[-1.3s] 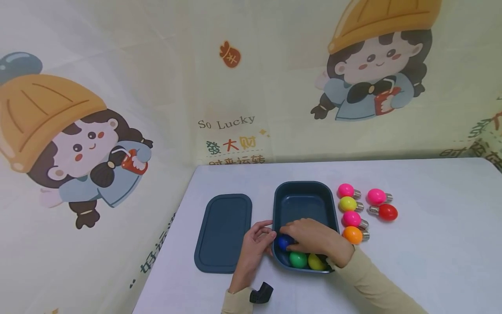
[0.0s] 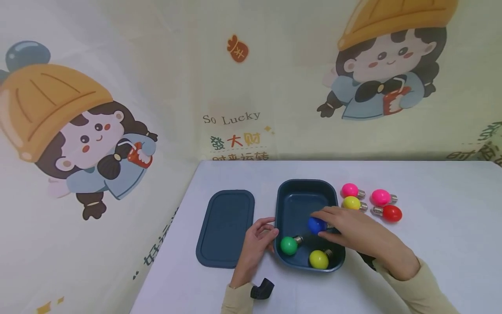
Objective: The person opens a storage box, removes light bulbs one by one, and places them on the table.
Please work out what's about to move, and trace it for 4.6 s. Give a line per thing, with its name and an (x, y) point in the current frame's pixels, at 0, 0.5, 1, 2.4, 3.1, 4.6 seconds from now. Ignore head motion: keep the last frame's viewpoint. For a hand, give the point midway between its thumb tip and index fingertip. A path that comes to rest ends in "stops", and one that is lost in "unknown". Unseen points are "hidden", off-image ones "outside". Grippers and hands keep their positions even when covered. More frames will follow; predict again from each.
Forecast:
blue light bulb: (318, 225) (341, 223) (369, 225) (386, 229) stops
right hand: (319, 231) (343, 230) (370, 235) (387, 237) (378, 228) (304, 238)

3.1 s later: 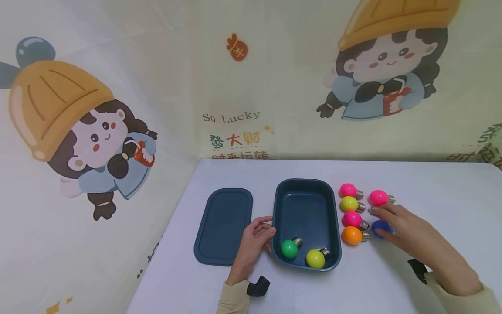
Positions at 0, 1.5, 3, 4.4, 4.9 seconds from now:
green light bulb: (290, 249) (290, 249) (289, 249) (324, 233) (342, 233)
right hand: (376, 229) (302, 238) (286, 256) (323, 241) (343, 244)

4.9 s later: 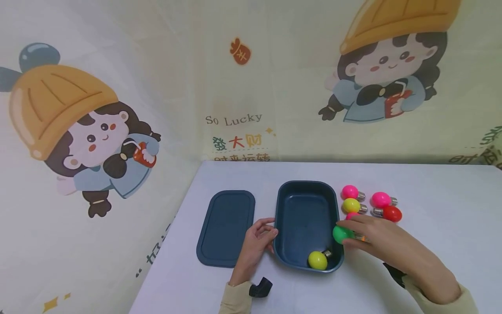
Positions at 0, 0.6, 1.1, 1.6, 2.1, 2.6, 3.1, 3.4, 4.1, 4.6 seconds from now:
green light bulb: (343, 233) (371, 240) (383, 247) (386, 251) stops
right hand: (344, 244) (371, 249) (383, 256) (384, 257) (385, 256) (388, 257) (382, 252) (370, 251) (341, 251) (329, 256)

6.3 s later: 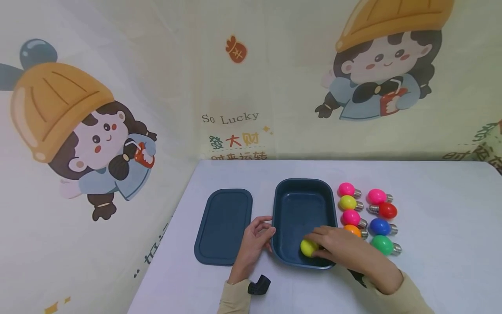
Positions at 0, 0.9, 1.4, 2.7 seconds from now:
yellow light bulb: (311, 247) (336, 239) (352, 242) (354, 255)
right hand: (311, 254) (337, 246) (353, 250) (355, 263)

